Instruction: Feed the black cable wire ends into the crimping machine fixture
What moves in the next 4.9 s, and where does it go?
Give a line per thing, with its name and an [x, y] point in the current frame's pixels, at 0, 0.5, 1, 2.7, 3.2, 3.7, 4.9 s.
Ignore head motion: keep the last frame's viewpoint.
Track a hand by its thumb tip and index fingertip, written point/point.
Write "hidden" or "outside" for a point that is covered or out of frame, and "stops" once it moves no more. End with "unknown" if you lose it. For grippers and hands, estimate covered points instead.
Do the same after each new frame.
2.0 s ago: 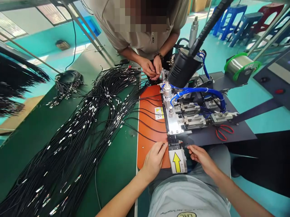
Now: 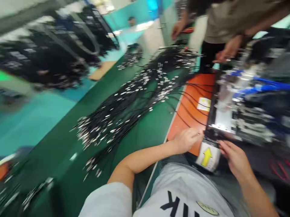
bundle of black cables: [33, 195] [33, 195] outside [103, 106] [90, 95] [95, 111] [127, 143]

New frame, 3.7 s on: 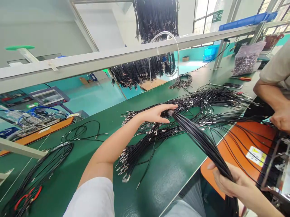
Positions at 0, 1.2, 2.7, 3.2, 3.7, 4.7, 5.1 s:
bundle of black cables: [174, 115] [191, 150] [286, 192] [220, 163] [201, 162] [201, 177] [201, 181]
red-handled scissors: hidden hidden outside outside [250, 214] [240, 213] [239, 216]
left hand: [171, 122]/[177, 108] [192, 144]/[183, 144] [227, 181]/[225, 183] [239, 191]/[241, 188] [231, 185]/[231, 177] [222, 193]/[229, 187] [222, 196]/[230, 193]
right hand: [217, 176]/[209, 173] [197, 188]/[197, 165] outside unknown

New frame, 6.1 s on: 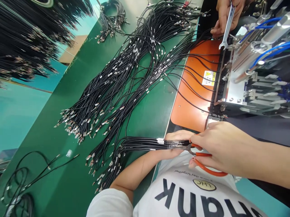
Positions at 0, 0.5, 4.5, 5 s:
red-handled scissors: [202, 157] [198, 164] hidden hidden
loose pile of black cables with white labels: [138, 93] [138, 93] [131, 93] [128, 96]
left hand: [190, 149]/[195, 142] [193, 149]/[200, 141] [104, 106]/[108, 103] [107, 112]/[110, 99]
right hand: [194, 155]/[202, 150] [193, 159]/[206, 159] unknown

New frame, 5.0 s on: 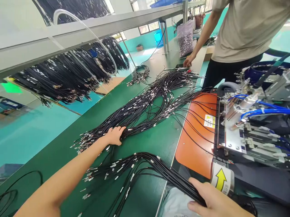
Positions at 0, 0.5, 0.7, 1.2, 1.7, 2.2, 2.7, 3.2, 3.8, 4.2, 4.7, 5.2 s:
bundle of black cables: hidden [154, 157] [154, 154] [145, 149] [134, 138] [150, 133] [157, 140] [155, 138] stops
loose pile of black cables with white labels: [140, 127] [141, 126] [153, 120] stops
left hand: [122, 139]/[127, 128] [121, 134]/[126, 127] [138, 149]/[144, 130] [135, 148]/[134, 150] [124, 154]/[123, 145] [156, 138]/[159, 133] [186, 130]/[187, 132] [207, 147]/[214, 141] [210, 157]/[222, 154] [208, 156]/[220, 152] [209, 157]/[221, 152] [208, 157]/[222, 154]

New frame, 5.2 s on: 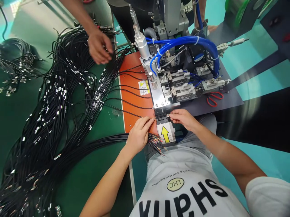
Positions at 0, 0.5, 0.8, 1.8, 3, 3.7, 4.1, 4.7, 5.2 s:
bundle of black cables: [94, 145] [94, 145] [94, 145] [83, 152] [96, 149] stops
single black cable: hidden hidden hidden [127, 124] [154, 125] stops
left hand: [147, 129]/[156, 119] [147, 130]/[155, 119] [146, 121]/[150, 111] [118, 126]/[125, 124] [157, 128]/[159, 128] [157, 128]/[156, 126] [153, 121]/[155, 125] [156, 125]/[156, 125] [157, 125]/[156, 126]
right hand: [169, 115]/[171, 117] [179, 114]/[176, 117] [181, 117]/[179, 120] [149, 147]/[144, 139] [162, 125]/[164, 125] [159, 127]/[160, 127] stops

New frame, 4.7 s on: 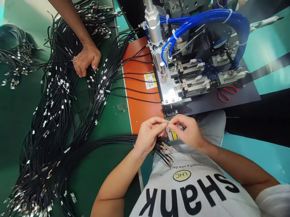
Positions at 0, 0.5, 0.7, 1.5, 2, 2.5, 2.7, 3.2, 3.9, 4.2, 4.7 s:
single black cable: [165, 123] [165, 123] [166, 123] [168, 123] [171, 113] [173, 110] stops
left hand: [168, 124]/[166, 123] [168, 123]/[167, 124] [170, 123]/[168, 125] [171, 127]/[170, 125] [166, 116]/[171, 113] [165, 115]/[172, 112] [165, 114]/[172, 112] [166, 114]/[172, 112] [168, 114]/[173, 111] stops
right hand: [170, 125]/[170, 128] [171, 125]/[170, 126] [173, 123]/[171, 122] [176, 122]/[177, 125] [178, 109]/[180, 113] [178, 108]/[180, 111] [177, 108]/[180, 111] [178, 108]/[180, 111] [179, 109]/[181, 111] [179, 109]/[181, 110] [180, 112]/[179, 114]

